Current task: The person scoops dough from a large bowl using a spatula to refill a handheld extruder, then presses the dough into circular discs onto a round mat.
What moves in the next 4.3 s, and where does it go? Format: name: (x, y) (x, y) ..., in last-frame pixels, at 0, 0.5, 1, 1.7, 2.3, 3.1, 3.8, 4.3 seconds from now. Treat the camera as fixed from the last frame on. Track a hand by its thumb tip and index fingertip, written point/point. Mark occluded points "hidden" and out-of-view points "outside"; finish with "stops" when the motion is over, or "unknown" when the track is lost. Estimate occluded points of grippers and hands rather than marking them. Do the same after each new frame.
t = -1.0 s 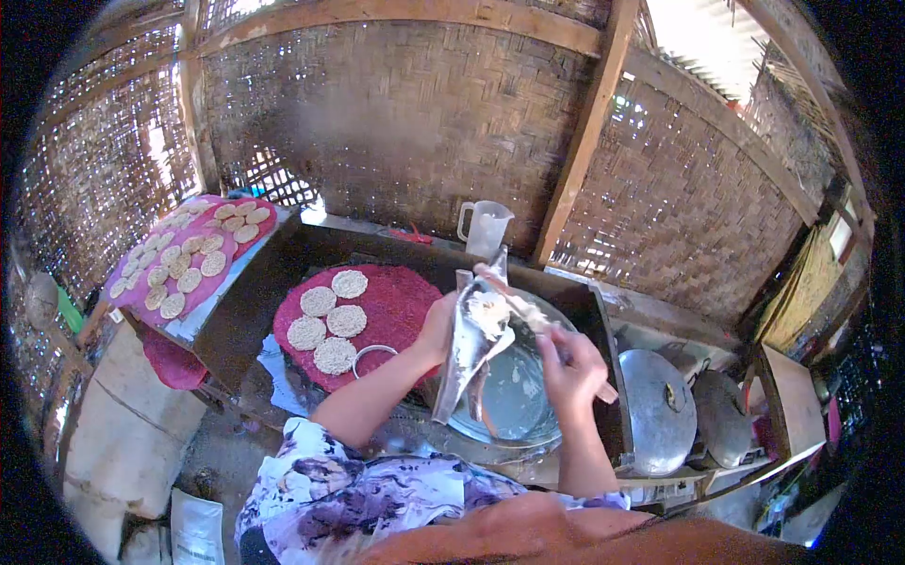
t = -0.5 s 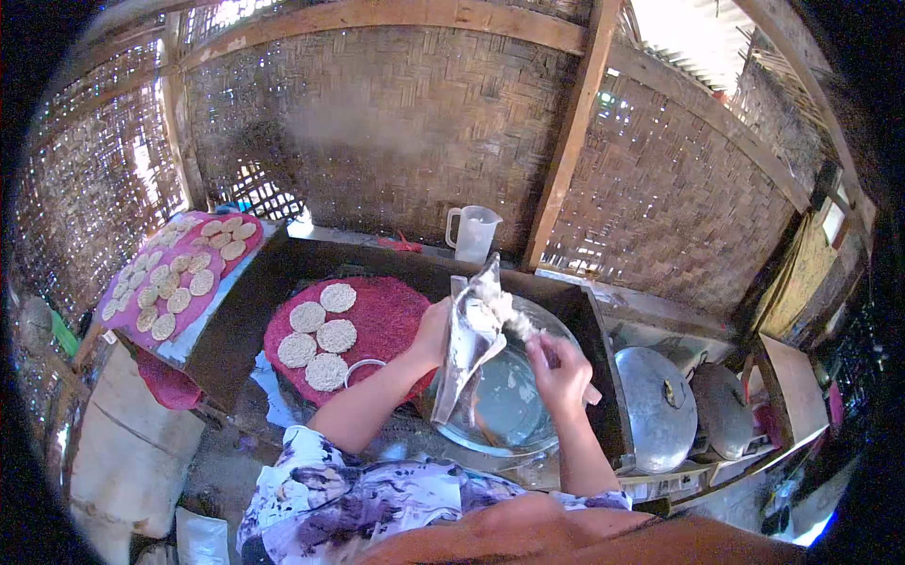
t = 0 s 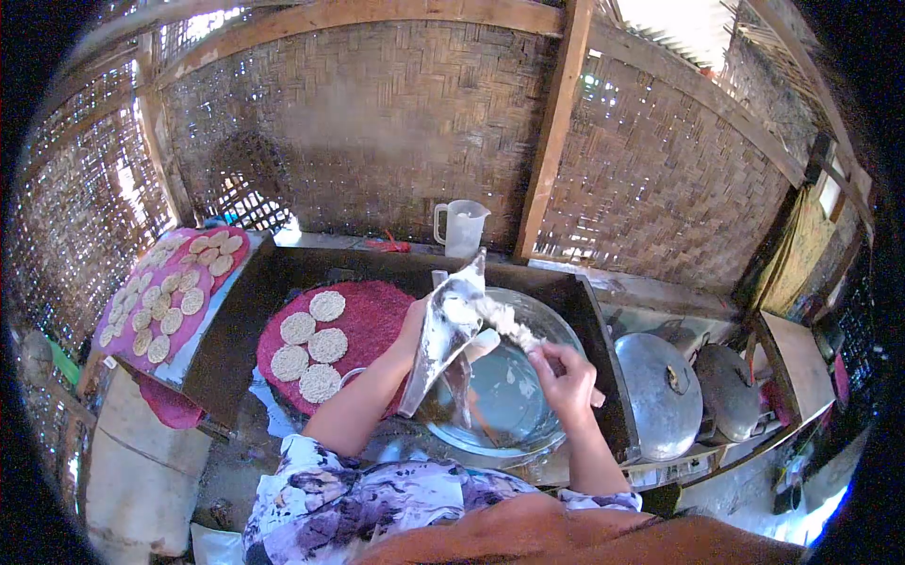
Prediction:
metal dough extruder body: (447, 325) (375, 291) (387, 308) (428, 358) (394, 343) (274, 316) (290, 346) (322, 338)
white extruder plunger with metal handle: (464, 360) (440, 358) (414, 395) (472, 308) (458, 314) (415, 371) (298, 334) (311, 334)
dough-covered spatula: (523, 338) (530, 351) (484, 380) (498, 362) (555, 330) hidden hidden hidden
left hand: (463, 303)/(473, 295) (397, 325)/(395, 315) (371, 359)/(383, 358) (445, 315)/(433, 289) (428, 335)/(412, 297) (310, 354)/(309, 308) (307, 381)/(305, 349) (341, 375)/(339, 342)
right hand: (537, 357)/(547, 348) (535, 365)/(538, 356) (498, 391)/(503, 376) (516, 383)/(519, 377) (563, 340)/(567, 340) (451, 354)/(398, 374) (314, 372)/(292, 309) (315, 385)/(317, 319)

